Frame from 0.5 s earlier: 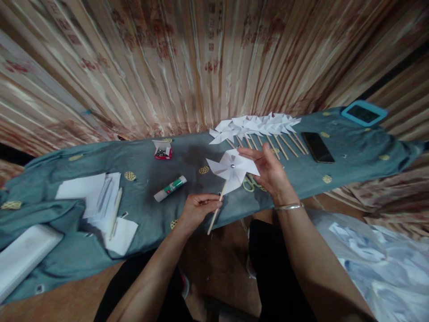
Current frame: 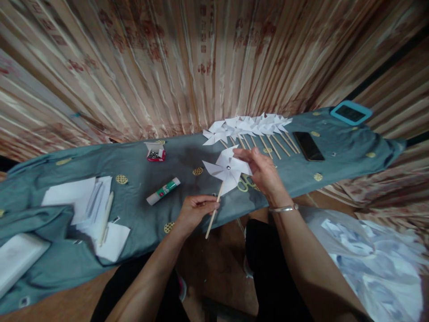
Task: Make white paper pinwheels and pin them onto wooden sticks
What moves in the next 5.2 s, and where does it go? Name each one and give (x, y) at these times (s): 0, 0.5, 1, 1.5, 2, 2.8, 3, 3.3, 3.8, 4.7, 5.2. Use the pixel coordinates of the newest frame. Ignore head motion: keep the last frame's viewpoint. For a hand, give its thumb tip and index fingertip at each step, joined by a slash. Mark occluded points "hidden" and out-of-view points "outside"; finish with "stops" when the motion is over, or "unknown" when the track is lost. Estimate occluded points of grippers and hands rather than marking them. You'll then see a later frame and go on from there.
white paper pinwheel on a wooden stick: (227, 174) (225, 173) (217, 168) (217, 167) (214, 166) (197, 161) (203, 166) (205, 167) (202, 168) (196, 163) (199, 164)
left hand: (223, 206)/(220, 202) (222, 205)/(219, 200) (217, 199)/(214, 195) (216, 198)/(213, 194) (215, 198)/(212, 193) (202, 192)/(199, 188) (206, 196)/(203, 193) (206, 199)/(205, 196) (203, 199)/(203, 196) (200, 193)/(200, 189) (203, 194)/(202, 189)
right hand: (253, 148)/(237, 152) (250, 148)/(236, 154) (233, 164)/(232, 160) (227, 168)/(229, 163) (219, 172)/(221, 170) (224, 162)/(224, 173) unknown

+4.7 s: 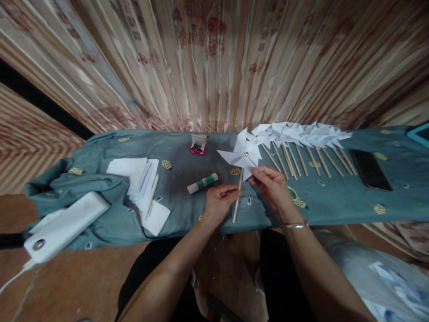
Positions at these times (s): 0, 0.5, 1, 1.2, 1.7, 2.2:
white paper pinwheel on a wooden stick: (245, 161) (247, 163) (244, 163) (243, 166) (247, 167) (285, 132)
left hand: (243, 192)/(241, 188) (247, 194)/(244, 189) (243, 196)/(243, 191) (243, 200)/(240, 195) (244, 211)/(241, 202) (241, 211)/(241, 203)
right hand: (251, 171)/(252, 175) (243, 175)/(246, 184) (236, 186)/(238, 186) (233, 195)/(237, 192) (236, 195)/(239, 195) (274, 156)/(276, 162)

